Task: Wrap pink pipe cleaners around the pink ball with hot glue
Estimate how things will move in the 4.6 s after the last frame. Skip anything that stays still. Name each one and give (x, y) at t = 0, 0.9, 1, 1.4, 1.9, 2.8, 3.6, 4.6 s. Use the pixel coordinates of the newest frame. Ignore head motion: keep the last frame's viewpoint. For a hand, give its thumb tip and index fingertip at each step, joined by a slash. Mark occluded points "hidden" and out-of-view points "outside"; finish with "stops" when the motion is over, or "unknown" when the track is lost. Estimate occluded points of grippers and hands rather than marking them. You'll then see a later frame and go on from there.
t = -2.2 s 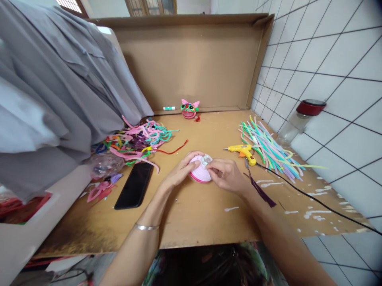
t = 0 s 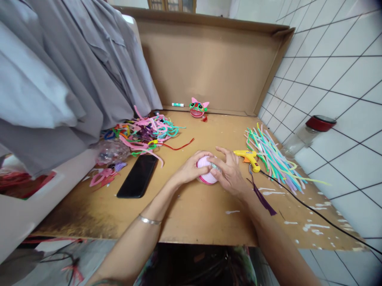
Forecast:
right hand: (212, 170)/(207, 160) (214, 168)/(208, 159) (216, 167)/(209, 156) (213, 168)/(207, 160) (217, 164)/(209, 156) (211, 168)/(209, 160) (213, 167)/(209, 160) (215, 165)/(209, 159)

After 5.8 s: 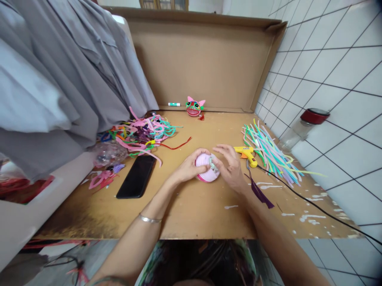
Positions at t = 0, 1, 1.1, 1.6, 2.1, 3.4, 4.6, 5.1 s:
left hand: (208, 168)/(210, 156) (209, 169)/(210, 156) (209, 169)/(211, 156) (208, 169)/(210, 156) (210, 169)/(212, 156) (207, 169)/(209, 156) (207, 165)/(205, 156) (203, 161)/(200, 153)
right hand: (215, 159)/(210, 152) (222, 162)/(209, 158) (218, 178)/(203, 172) (208, 269)/(201, 259) outside/(205, 262) (219, 151)/(212, 152) (213, 161)/(205, 155) (212, 163)/(214, 166)

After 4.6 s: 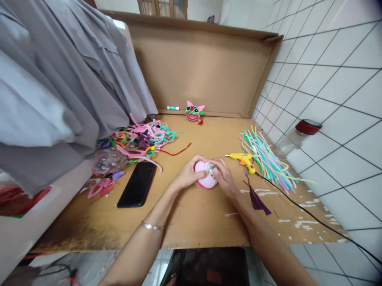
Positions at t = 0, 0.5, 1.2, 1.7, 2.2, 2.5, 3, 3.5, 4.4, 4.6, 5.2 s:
left hand: (207, 174)/(206, 164) (204, 169)/(201, 161) (202, 169)/(200, 160) (201, 169)/(200, 160) (202, 169)/(201, 160) (203, 167)/(203, 160) (203, 168)/(204, 158) (204, 167)/(205, 161) (209, 182)/(207, 157) stops
right hand: (214, 170)/(206, 163) (213, 172)/(215, 174) (212, 173)/(211, 176) (210, 172)/(211, 173) (207, 174)/(206, 159) (208, 173)/(205, 160) (208, 175)/(205, 159) stops

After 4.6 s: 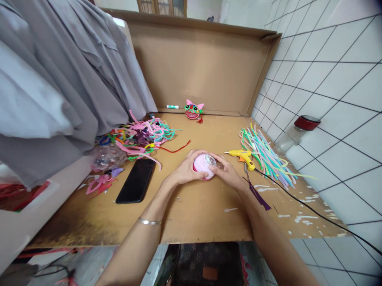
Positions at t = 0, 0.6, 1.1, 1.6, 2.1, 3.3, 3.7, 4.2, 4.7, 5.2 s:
yellow hot glue gun: (243, 156) (243, 156) (243, 156) (243, 156) (242, 154) (228, 149) stops
right hand: (209, 167)/(206, 155) (209, 166)/(207, 154) (211, 163)/(207, 154) (227, 153)/(224, 149) (237, 158)/(248, 158) (226, 156)/(229, 150) (224, 156)/(227, 151) stops

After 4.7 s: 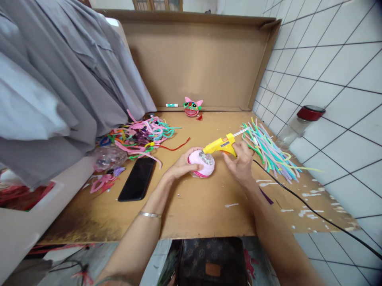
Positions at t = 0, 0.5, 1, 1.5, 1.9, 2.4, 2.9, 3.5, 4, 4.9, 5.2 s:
yellow hot glue gun: (223, 144) (223, 144) (223, 144) (224, 144) (223, 144) (223, 144) (224, 144) (224, 144) (240, 141) (242, 150) (242, 150)
right hand: (224, 152)/(226, 149) (225, 152)/(226, 150) (225, 152)/(226, 150) (227, 151)/(227, 149) (226, 152)/(227, 149) (227, 152)/(226, 150) (228, 152)/(227, 149) (227, 152)/(227, 149) (234, 148)/(245, 146) (213, 158)/(210, 159) (208, 159)/(207, 162)

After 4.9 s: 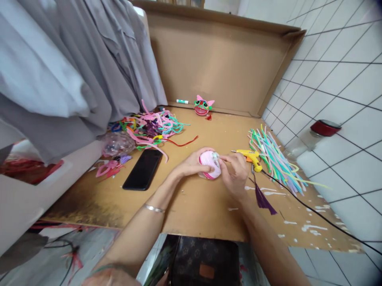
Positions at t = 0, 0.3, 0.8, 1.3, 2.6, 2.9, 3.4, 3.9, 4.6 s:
left hand: (212, 171)/(214, 153) (212, 173)/(216, 154) (212, 172)/(215, 154) (213, 172)/(215, 154) (210, 156)/(214, 154) stops
right hand: (222, 160)/(219, 160) (217, 160)/(215, 163) (217, 161)/(216, 162) (216, 162)/(213, 162) (215, 163)/(210, 163) (215, 163)/(210, 163) (214, 164)/(208, 163) (213, 164)/(209, 163) (214, 162)/(214, 162)

